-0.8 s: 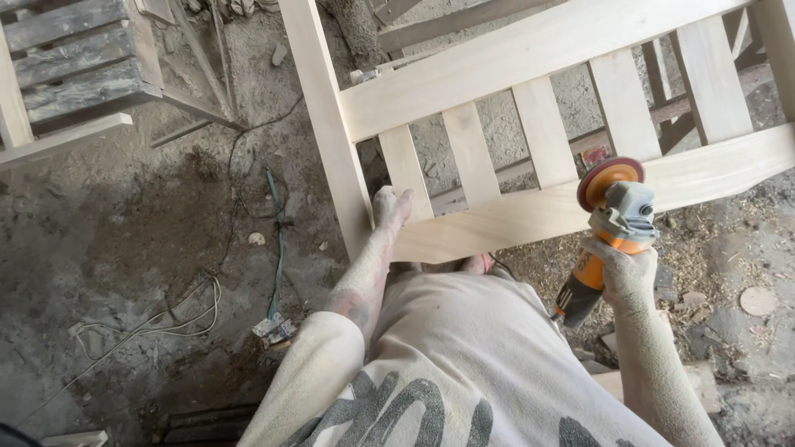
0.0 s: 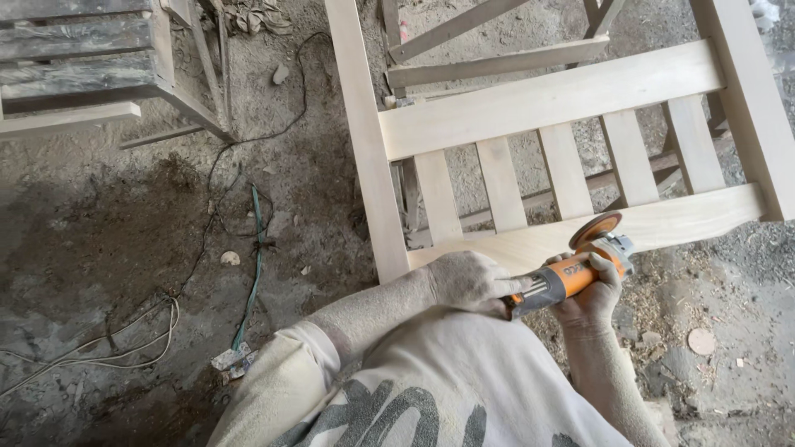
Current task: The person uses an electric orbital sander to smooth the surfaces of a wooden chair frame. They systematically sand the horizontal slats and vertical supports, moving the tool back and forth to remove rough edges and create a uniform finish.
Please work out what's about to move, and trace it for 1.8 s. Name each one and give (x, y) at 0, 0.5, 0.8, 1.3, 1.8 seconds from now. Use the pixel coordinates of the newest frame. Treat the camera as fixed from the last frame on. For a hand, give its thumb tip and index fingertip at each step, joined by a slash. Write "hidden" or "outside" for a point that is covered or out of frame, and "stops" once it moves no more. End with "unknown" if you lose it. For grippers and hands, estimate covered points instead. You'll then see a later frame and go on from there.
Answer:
orange electric sander: (571, 273) (482, 223) (425, 227) (481, 261) (547, 266)
left hand: (517, 312)/(533, 282) (470, 277)/(481, 266) (438, 279)/(440, 267) (506, 299)/(496, 286) (573, 316)/(556, 307)
right hand: (593, 255)/(583, 242) (491, 221)/(485, 207) (529, 253)/(552, 222) (667, 207)/(706, 196) (636, 254)/(645, 225)

